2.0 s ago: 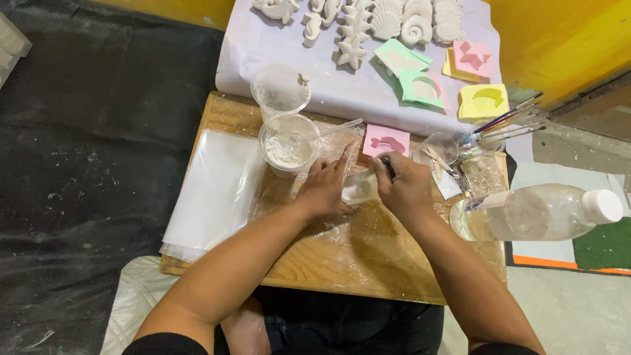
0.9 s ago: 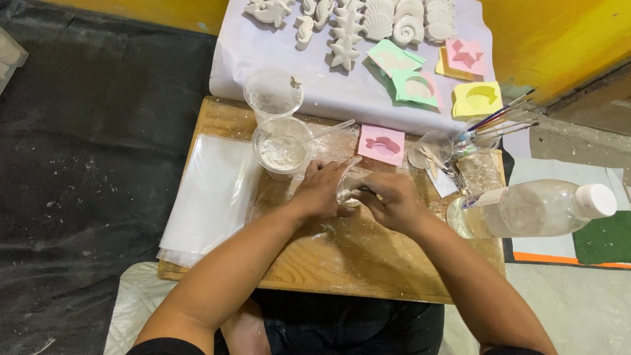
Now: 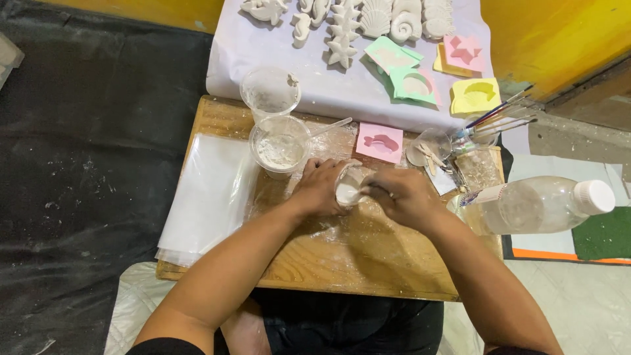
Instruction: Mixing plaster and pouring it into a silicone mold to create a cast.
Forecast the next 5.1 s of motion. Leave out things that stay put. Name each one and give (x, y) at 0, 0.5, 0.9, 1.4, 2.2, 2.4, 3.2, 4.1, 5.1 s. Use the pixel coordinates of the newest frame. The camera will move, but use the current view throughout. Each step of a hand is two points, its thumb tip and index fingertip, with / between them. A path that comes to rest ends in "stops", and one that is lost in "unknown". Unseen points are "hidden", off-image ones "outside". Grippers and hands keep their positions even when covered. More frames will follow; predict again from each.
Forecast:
black-handled stirring tool: (369, 187) (347, 194) (372, 192) (367, 187) (376, 169) (360, 174) (372, 177) (359, 186) (373, 173)
right hand: (364, 189)/(363, 188) (339, 192)/(345, 198) (372, 193)/(371, 192) (359, 193)/(359, 191) (368, 169)/(367, 171) (353, 176)/(353, 178) (370, 179)/(369, 179) (348, 190)/(353, 192) (368, 176)/(367, 176)

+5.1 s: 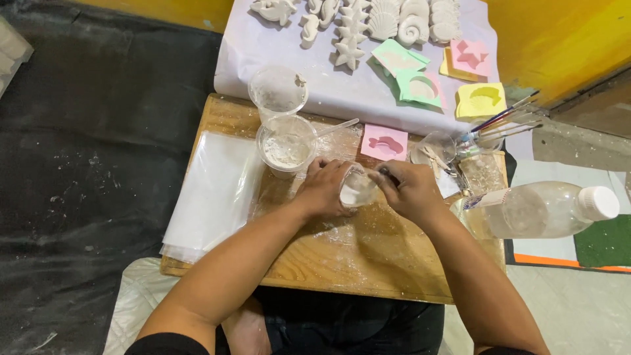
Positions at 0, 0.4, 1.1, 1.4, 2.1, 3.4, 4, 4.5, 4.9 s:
black-handled stirring tool: (379, 173) (376, 173) (379, 178) (383, 176) (362, 177) (362, 166) (369, 179) (376, 169) (367, 160)
left hand: (352, 216)/(351, 172) (351, 216)/(351, 173) (351, 215)/(350, 171) (353, 215)/(352, 170) (356, 216)/(351, 177) (352, 209)/(347, 173) (352, 206)/(346, 172) (353, 208)/(349, 169) (348, 205)/(340, 154)
right hand: (373, 176)/(372, 176) (374, 174)/(374, 174) (372, 177)/(371, 177) (377, 175)/(377, 175) (353, 180)/(357, 184) (351, 169)/(351, 171) (362, 185)/(362, 182) (369, 171)/(371, 170) (370, 148)/(380, 131)

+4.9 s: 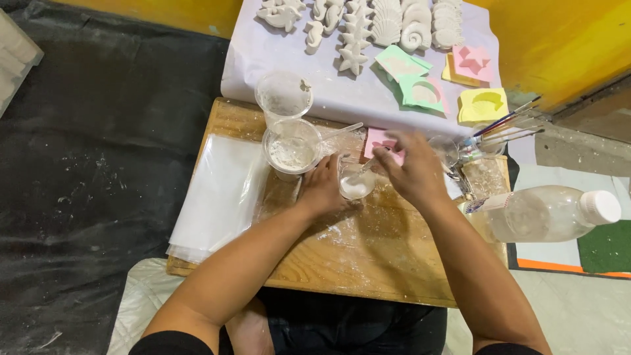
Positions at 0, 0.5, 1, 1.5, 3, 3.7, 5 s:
clear plastic spoon: (332, 135) (319, 142) (312, 142) (315, 141) (325, 139) (329, 135) (390, 183)
left hand: (352, 208)/(345, 157) (362, 206)/(345, 167) (361, 201)/(344, 171) (357, 203)/(341, 174) (357, 204)/(345, 174) (356, 208)/(346, 173) (357, 207)/(348, 167)
right hand: (374, 152)/(383, 136) (327, 119)/(324, 139) (316, 119)/(314, 142) (320, 121)/(317, 144) (352, 121)/(343, 130) (360, 116)/(352, 125) (402, 183)/(399, 191)

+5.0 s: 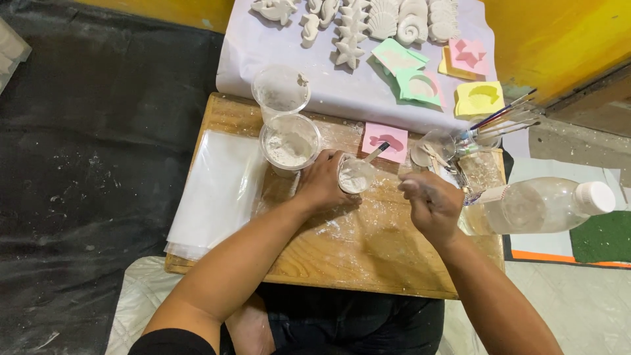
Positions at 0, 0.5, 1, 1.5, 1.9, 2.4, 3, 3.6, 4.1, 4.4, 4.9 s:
black-handled stirring tool: (373, 155) (375, 157) (377, 159) (374, 166) (374, 171) (375, 172) (376, 165) (377, 167) (375, 178) (368, 161) (376, 172)
clear plastic spoon: (388, 177) (322, 136) (324, 125) stops
left hand: (356, 201)/(346, 162) (359, 203)/(346, 162) (359, 204)/(349, 161) (357, 206)/(351, 163) (359, 207)/(351, 163) (352, 206)/(350, 164) (355, 208)/(350, 165) (351, 205)/(351, 165) (349, 210)/(349, 166) stops
right hand: (402, 178)/(398, 185) (337, 113)/(335, 131) (372, 154)/(381, 146) (376, 159)/(377, 159) (370, 171)/(369, 169) (372, 172)/(370, 174) (370, 164)/(370, 162) (373, 166)/(372, 165) (369, 180)/(368, 179) (360, 165)/(359, 162) (372, 174)/(372, 172)

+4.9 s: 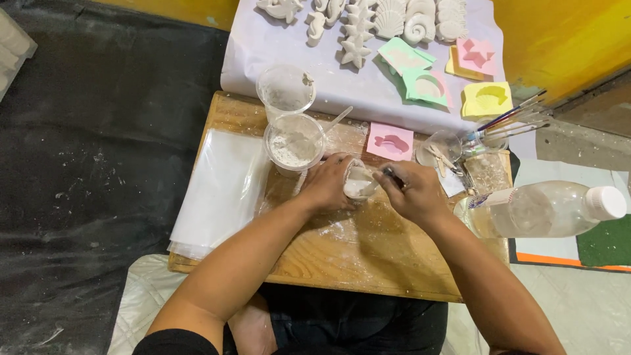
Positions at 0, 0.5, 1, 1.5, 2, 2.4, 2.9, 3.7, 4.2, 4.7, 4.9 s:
right hand: (376, 175)/(377, 173) (369, 185)/(370, 184) (381, 175)/(378, 175) (376, 173)/(375, 174) (376, 171)/(376, 172) (370, 165)/(370, 167) (373, 171)/(375, 172) (381, 158)/(382, 160) (373, 166)/(375, 168) stops

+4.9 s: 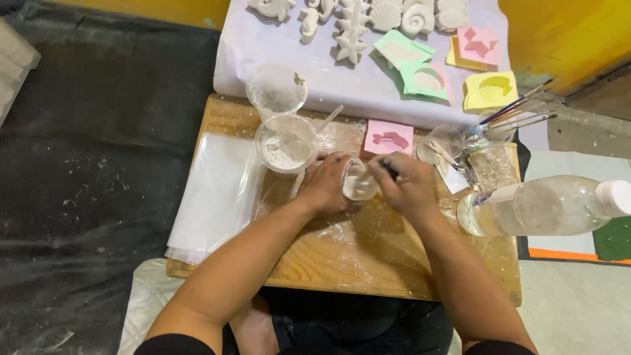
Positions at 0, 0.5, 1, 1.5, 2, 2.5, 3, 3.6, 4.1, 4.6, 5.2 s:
black-handled stirring tool: (378, 166) (366, 180) (367, 172) (366, 174) (372, 179) (379, 176) (381, 166) (369, 175) (378, 171) (380, 166) (386, 165)
left hand: (360, 212)/(356, 168) (361, 206)/(354, 167) (359, 210)/(354, 169) (347, 211)/(351, 169) (355, 213)/(352, 170) (358, 212)/(353, 170) stops
right hand: (369, 166)/(371, 170) (355, 184)/(368, 195) (355, 179)/(355, 178) (355, 183)/(357, 184) (364, 188)/(363, 183) (373, 181)/(373, 180) (376, 168)/(376, 167) (357, 178)/(356, 179) (371, 178)/(369, 175) (374, 167)/(375, 166) (376, 161)/(379, 163)

